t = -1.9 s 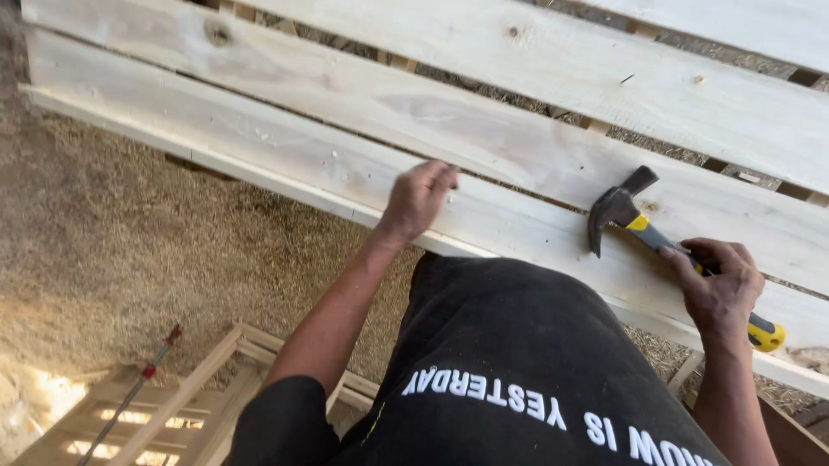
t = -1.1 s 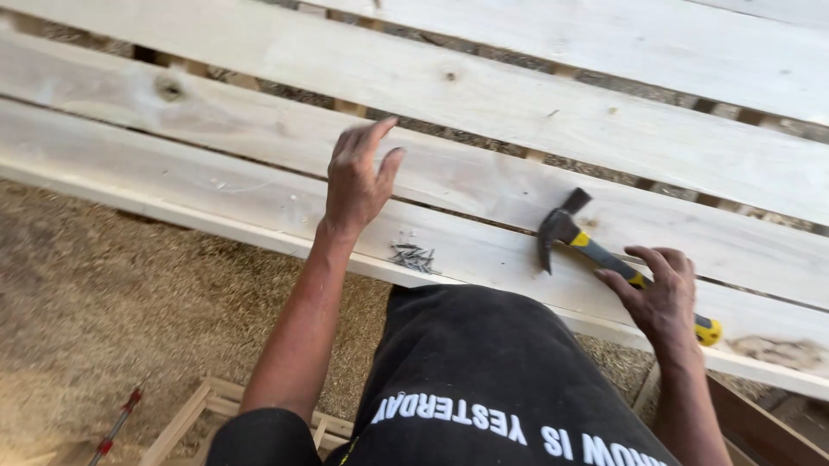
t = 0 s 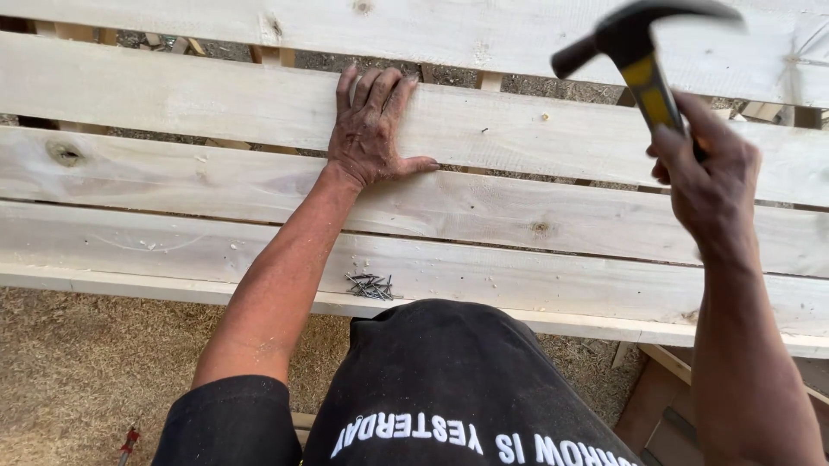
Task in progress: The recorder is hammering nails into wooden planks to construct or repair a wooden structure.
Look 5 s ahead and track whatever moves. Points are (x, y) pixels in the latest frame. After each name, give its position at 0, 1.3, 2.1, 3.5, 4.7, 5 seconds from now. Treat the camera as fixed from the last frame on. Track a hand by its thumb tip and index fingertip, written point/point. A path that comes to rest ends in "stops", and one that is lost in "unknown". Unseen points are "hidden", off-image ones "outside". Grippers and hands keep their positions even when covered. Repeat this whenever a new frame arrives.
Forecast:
claw hammer with yellow and black handle: (654, 101) (649, 160) (636, 112) (735, 276) (531, 184) (531, 184)
pale wooden plank with a small round knot: (483, 131) (462, 134) stops
left hand: (440, 174)/(413, 80) (436, 172)/(407, 76) (435, 178)/(408, 86) (430, 170)/(402, 77) (413, 177)/(382, 107) (315, 254)/(313, 254)
right hand: (659, 136)/(654, 120) (570, 227)/(585, 217) (655, 198)/(666, 160) (599, 265)/(615, 247) (538, 234)/(553, 240) (526, 241)/(545, 254)

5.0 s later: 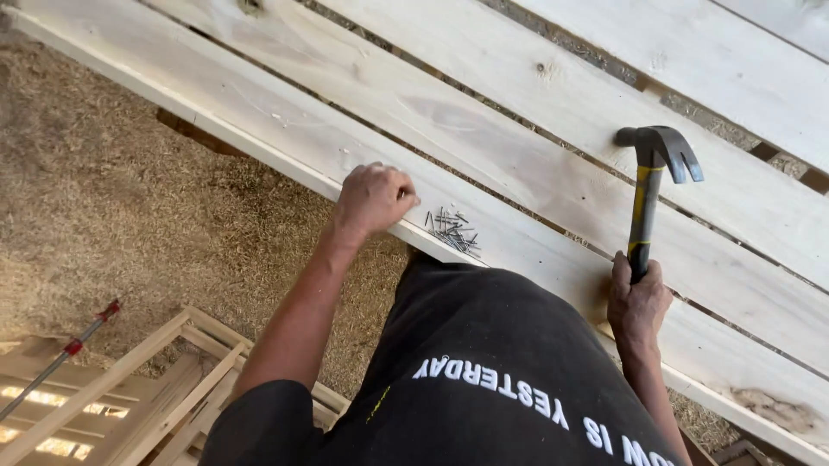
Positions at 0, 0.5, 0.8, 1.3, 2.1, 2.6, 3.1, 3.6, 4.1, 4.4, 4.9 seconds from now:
claw hammer with yellow and black handle: (644, 207) (637, 210) (628, 214) (621, 206) (633, 232) (750, 153) (665, 132) (677, 158) (631, 279) stops
pale wooden plank with a star-shaped knot: (680, 45) (680, 45) (680, 45) (680, 45) (680, 45) (680, 45) (680, 45) (680, 45) (680, 45) (660, 60) (665, 67)
single metal nail: hidden hidden hidden hidden hidden (686, 39) (682, 48) (678, 57) stops
left hand: (421, 189)/(419, 189) (437, 224)/(430, 217) (451, 222)/(443, 221) (533, 92)/(533, 97) (682, 25)/(680, 28) (692, 36)/(687, 32) (660, 49)/(669, 46) (678, 51)/(688, 37) (623, 72)/outside (616, 79)/outside (611, 85)/outside
right hand: (616, 258)/(626, 278) (619, 259)/(625, 282) (622, 263)/(621, 279) (609, 255)/(606, 255) (617, 273)/(611, 280) (722, 202)/(715, 202) (683, 186)/(681, 195) (678, 208)/(668, 226) (725, 224)/(743, 227) (725, 118)/(808, 79) (707, 133)/(807, 85)

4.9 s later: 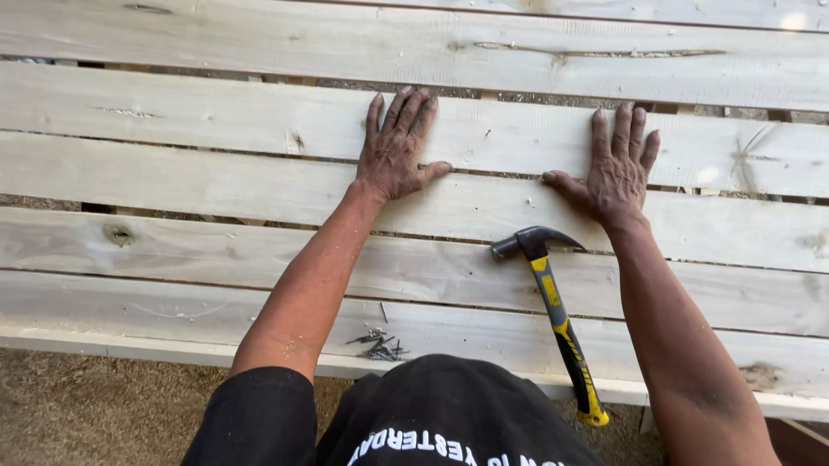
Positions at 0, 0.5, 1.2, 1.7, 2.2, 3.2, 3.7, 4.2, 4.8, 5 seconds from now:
claw hammer with yellow and black handle: (556, 315) (556, 315) (553, 303) (551, 258) (581, 212) (565, 270) (566, 283) stops
left hand: (448, 169)/(428, 96) (452, 167)/(429, 96) (450, 167)/(430, 96) (451, 168)/(429, 94) (447, 168)/(426, 95) (376, 230)/(370, 206) (375, 339)/(368, 331) (349, 326)/(347, 323) (373, 313)/(381, 302) (369, 336)/(382, 326)
right hand: (543, 176)/(599, 108) (542, 173)/(598, 107) (541, 343)/(573, 323) (549, 314)/(544, 316) (557, 247)/(559, 246) (559, 297)/(553, 317) (569, 304)/(555, 328) stops

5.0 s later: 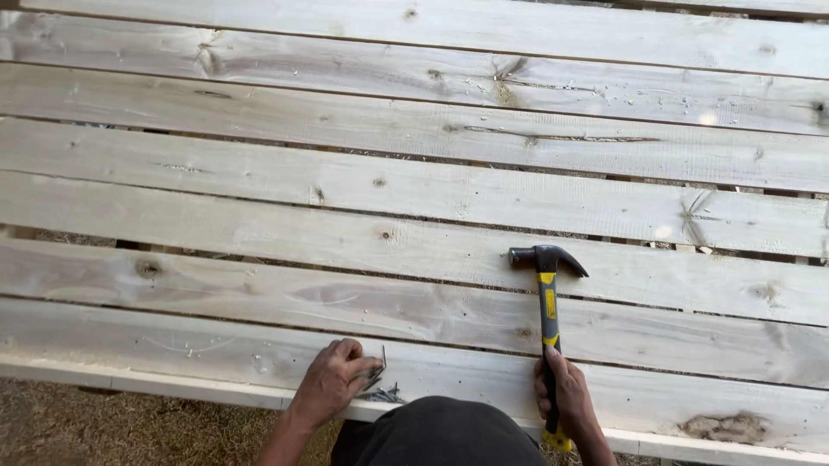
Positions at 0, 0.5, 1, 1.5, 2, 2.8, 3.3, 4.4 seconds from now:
single metal nail: hidden hidden hidden hidden (361, 355) (374, 357) hidden (374, 374)
left hand: (364, 377)/(377, 367) (363, 374)/(362, 373) (364, 376)/(358, 386) (356, 377)/(371, 362) (340, 362)/(346, 353) (367, 352)/(371, 347) (368, 371)/(368, 367) (361, 383)/(370, 379)

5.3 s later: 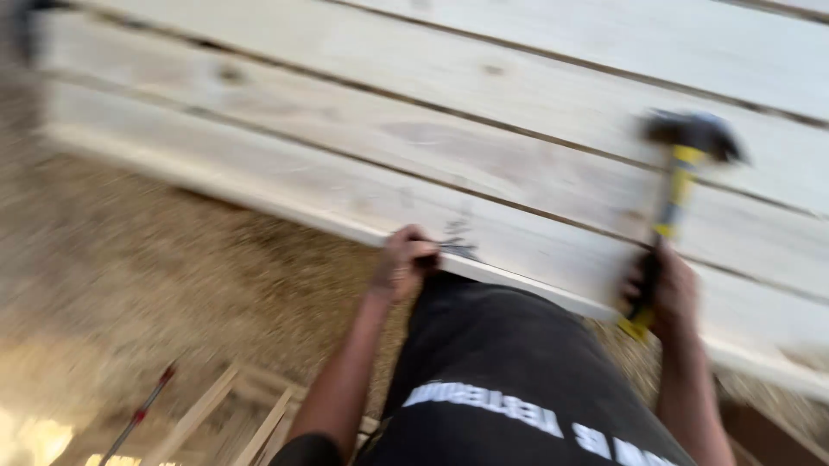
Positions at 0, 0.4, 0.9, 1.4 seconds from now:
claw hammer with yellow and black handle: (670, 211) (666, 205) (655, 213) (644, 226)
left hand: (426, 242)/(423, 241) (428, 238)/(428, 237) (461, 188)/(454, 180) (475, 116)/(477, 106)
right hand: (659, 238)/(639, 260) (659, 237)/(634, 253) (649, 238)/(627, 255) (646, 250)/(629, 270)

